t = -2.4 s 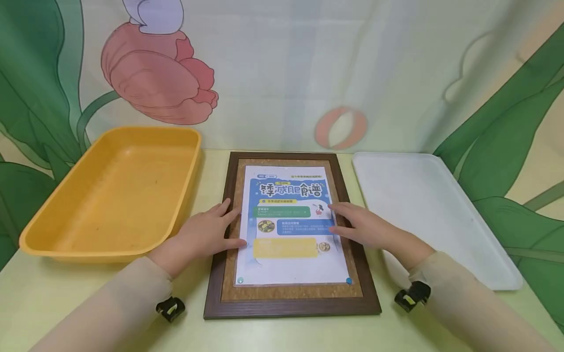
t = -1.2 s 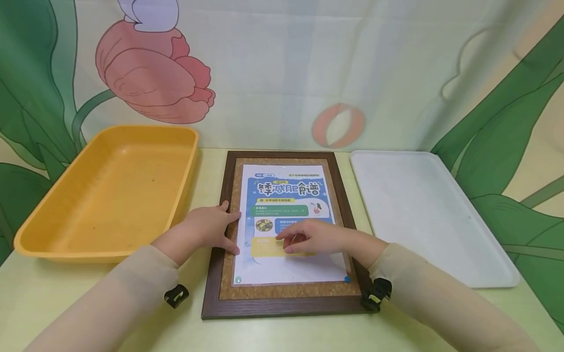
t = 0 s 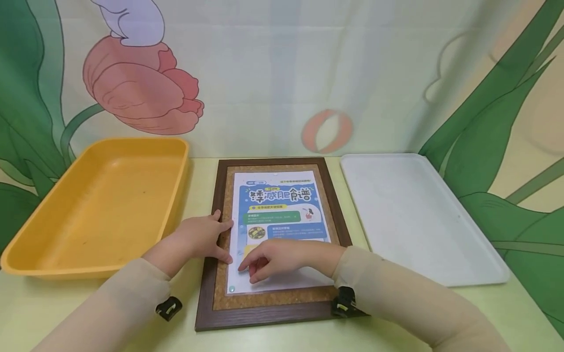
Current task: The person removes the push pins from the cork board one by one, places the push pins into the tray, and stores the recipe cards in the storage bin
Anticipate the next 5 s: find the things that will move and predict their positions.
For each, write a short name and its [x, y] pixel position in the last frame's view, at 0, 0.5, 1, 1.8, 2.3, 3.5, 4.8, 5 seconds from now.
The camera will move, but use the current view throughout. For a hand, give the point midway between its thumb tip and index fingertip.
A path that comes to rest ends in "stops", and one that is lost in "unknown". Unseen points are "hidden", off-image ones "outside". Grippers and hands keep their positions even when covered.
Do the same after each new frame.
right hand: [250, 269] [246, 271] [247, 272] [246, 274] [246, 273] [244, 279] [240, 279] [239, 280]

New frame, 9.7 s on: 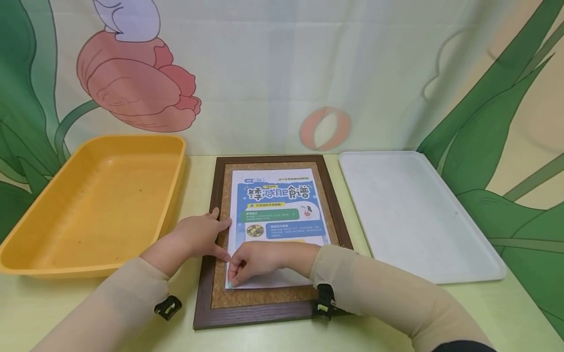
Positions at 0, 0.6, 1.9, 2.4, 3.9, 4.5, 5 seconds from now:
light green push pin: [230, 285] [238, 283] [262, 267] [273, 263] [294, 252] [300, 249] [305, 244]
right hand: [238, 277] [243, 275] [264, 258] [274, 255] [293, 245] [299, 243] [303, 239]

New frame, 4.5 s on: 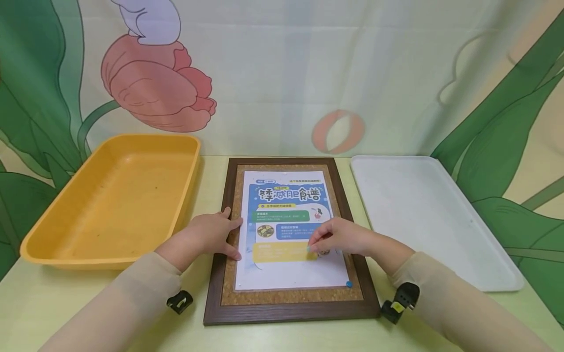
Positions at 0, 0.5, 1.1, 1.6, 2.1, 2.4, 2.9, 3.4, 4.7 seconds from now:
light green push pin: [310, 250] [315, 246] [325, 239] [332, 235] [340, 231] [345, 228] [360, 224] [368, 219] [384, 207]
right hand: [308, 244] [313, 241] [322, 235] [330, 231] [337, 227] [341, 224] [354, 220] [362, 217] [376, 206]

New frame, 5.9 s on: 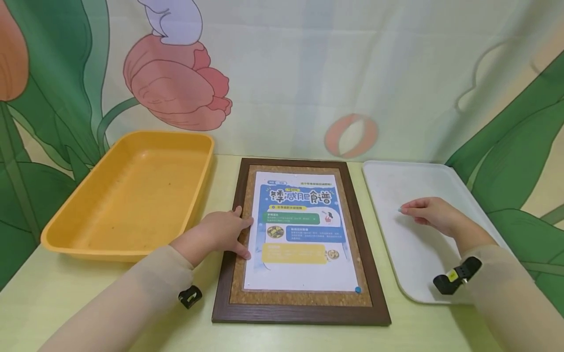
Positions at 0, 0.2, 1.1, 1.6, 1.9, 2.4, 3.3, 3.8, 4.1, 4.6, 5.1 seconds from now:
right hand: [391, 208] [393, 210] [395, 210] [392, 211] [393, 211] [393, 211] [398, 211] [395, 213] [390, 214] [383, 215] [379, 223]

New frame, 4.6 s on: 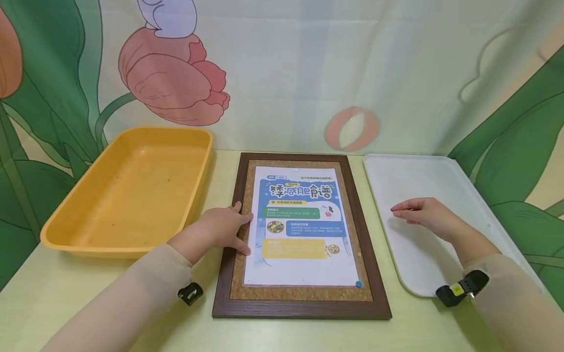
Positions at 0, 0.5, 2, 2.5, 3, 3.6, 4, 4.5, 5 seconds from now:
right hand: [384, 210] [380, 218] [365, 246] [356, 261] [354, 268] [351, 270] [349, 272] [350, 275] [352, 278]

